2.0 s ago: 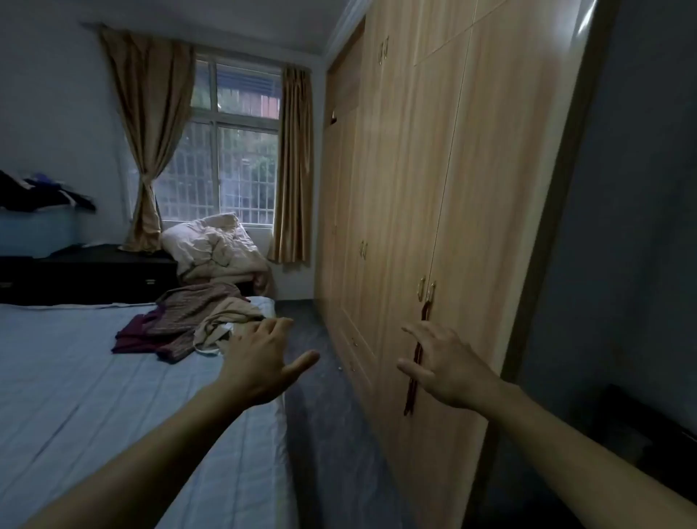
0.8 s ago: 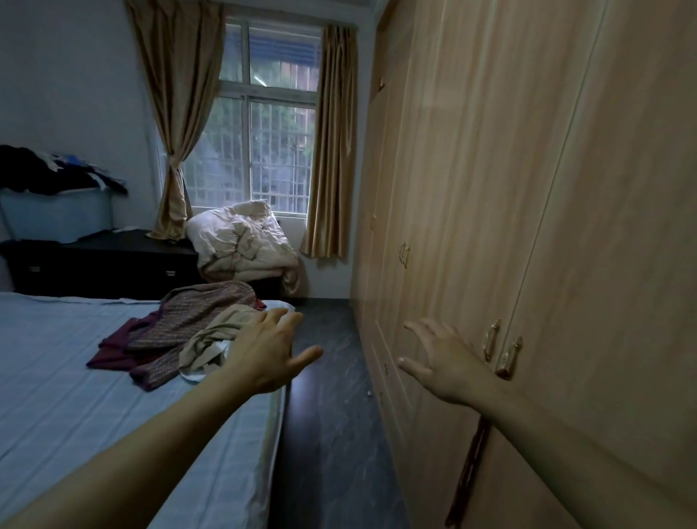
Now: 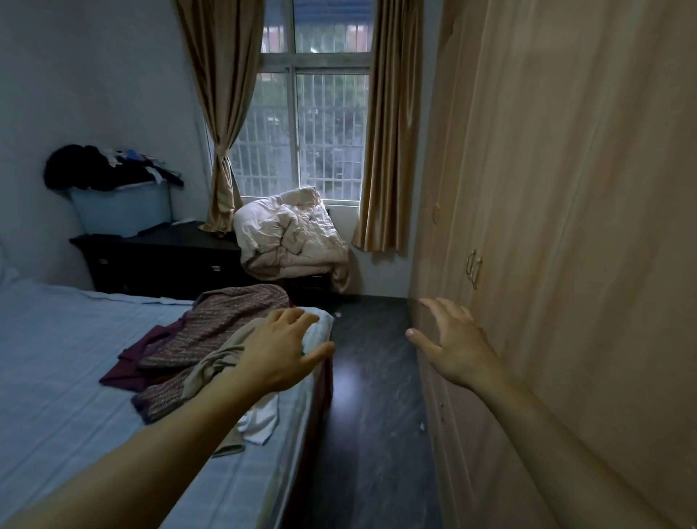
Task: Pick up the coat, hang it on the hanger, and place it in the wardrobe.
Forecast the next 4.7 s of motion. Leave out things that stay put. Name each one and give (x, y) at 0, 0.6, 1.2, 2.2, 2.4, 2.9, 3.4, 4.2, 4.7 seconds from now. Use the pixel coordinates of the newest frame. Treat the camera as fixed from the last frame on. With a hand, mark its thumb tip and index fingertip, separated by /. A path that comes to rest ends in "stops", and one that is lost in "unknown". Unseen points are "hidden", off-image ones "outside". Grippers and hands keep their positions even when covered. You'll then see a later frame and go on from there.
left hand: (332, 344)/(316, 315) (328, 266)/(318, 255) (356, 252)/(345, 245) (338, 227)/(329, 223) (332, 229)/(321, 226) (310, 225)/(297, 223) (284, 227)/(268, 229) (287, 246)/(282, 251) (292, 264)/(289, 270)
right hand: (409, 328)/(421, 295) (374, 264)/(383, 247) (382, 244)/(387, 233) (353, 221)/(354, 215) (345, 223)/(343, 219) (320, 220)/(313, 216) (285, 225)/(275, 221) (271, 240)/(257, 239) (282, 257)/(269, 258)

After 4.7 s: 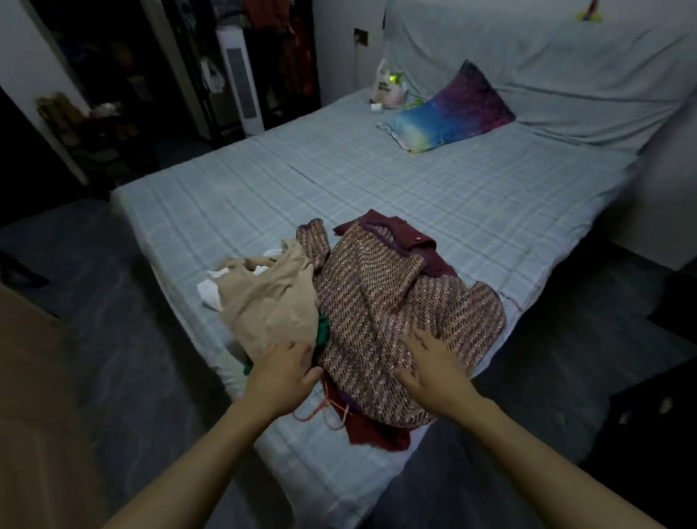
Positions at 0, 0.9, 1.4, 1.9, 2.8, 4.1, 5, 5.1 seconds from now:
purple-trimmed tweed jacket with hanger: (392, 316) (392, 316) (379, 316) (377, 305) (380, 247) (413, 217) outside outside
left hand: (322, 365)/(311, 350) (327, 383)/(340, 369) (331, 374)/(335, 373) (332, 346)/(339, 341) (330, 134)/(338, 121) (381, 42)/(389, 17) unknown
right hand: (393, 367)/(401, 331) (376, 420)/(376, 385) (394, 417)/(390, 400) (405, 391)/(402, 362) (446, 162)/(458, 154) (513, 51)/(518, 42) unknown

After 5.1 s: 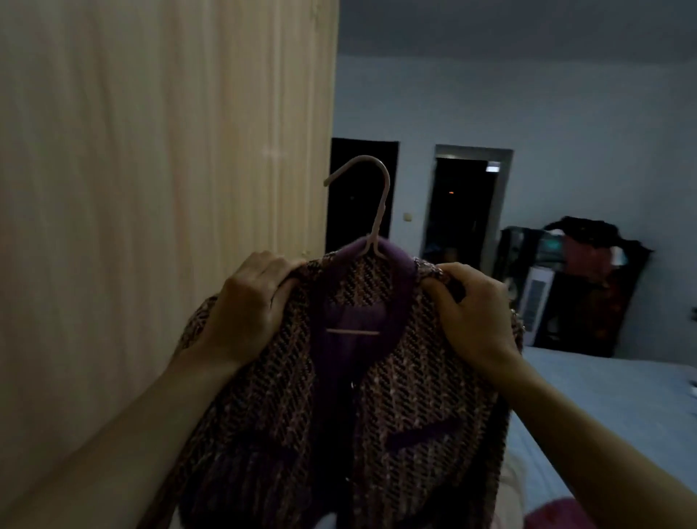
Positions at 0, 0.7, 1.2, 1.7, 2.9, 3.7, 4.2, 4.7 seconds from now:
purple-trimmed tweed jacket with hanger: (348, 404) (233, 453) outside hidden hidden hidden outside outside
right wooden wardrobe door: (109, 207) (109, 207) (109, 207) (109, 207) outside outside (105, 327) (186, 278)
left hand: (290, 277)/(299, 263) (98, 317)/(107, 299) outside unknown
right hand: (426, 278)/(426, 274) (280, 303)/(282, 300) (61, 427)/(74, 412) outside outside outside outside (272, 506)/(282, 424)

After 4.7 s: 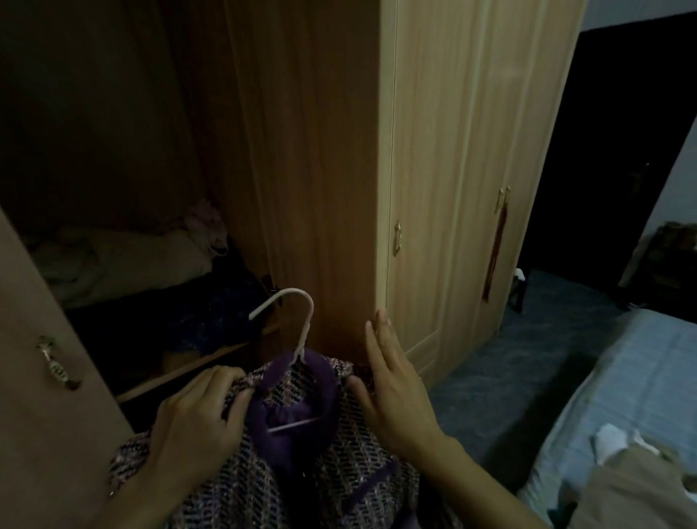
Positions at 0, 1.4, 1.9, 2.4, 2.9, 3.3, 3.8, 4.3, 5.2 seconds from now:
purple-trimmed tweed jacket with hanger: (300, 469) (137, 430) (119, 369) (129, 340) (89, 421) outside outside outside outside
right wooden wardrobe door: (321, 185) (117, 164) stops
left wooden wardrobe door: (38, 382) (38, 382) outside outside outside hidden hidden hidden hidden
left hand: (248, 390)/(242, 381) (64, 335)/(65, 332) (41, 292)/(33, 256) (30, 279)/(38, 257) outside outside unknown
right hand: (348, 375)/(371, 320) (204, 313)/(214, 300) (184, 287)/(189, 276) (186, 269)/(190, 264) (158, 317)/(164, 304) (94, 395)/(102, 367) outside outside outside

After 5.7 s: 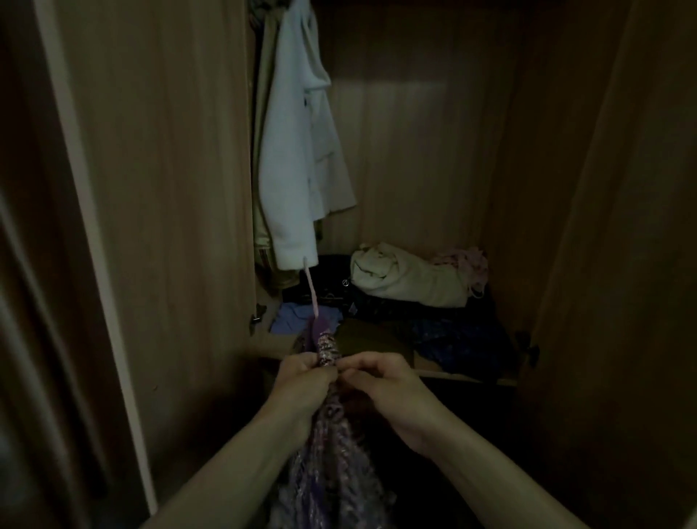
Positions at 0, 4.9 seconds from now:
purple-trimmed tweed jacket with hanger: (329, 453) (279, 109)
right hand: (344, 370)/(330, 368) (307, 81)/(322, 60)

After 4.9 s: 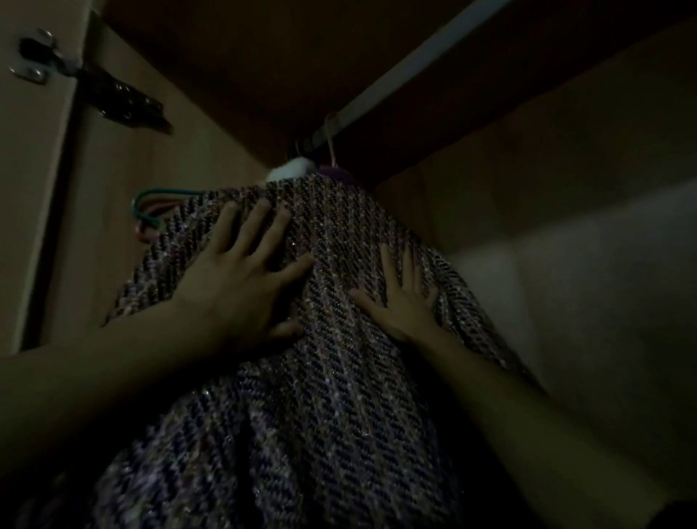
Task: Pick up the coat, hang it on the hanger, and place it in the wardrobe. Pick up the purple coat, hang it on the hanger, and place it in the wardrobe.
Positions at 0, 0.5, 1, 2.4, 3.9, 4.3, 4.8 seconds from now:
purple-trimmed tweed jacket with hanger: (321, 349) (321, 375) (320, 408) hidden hidden hidden hidden

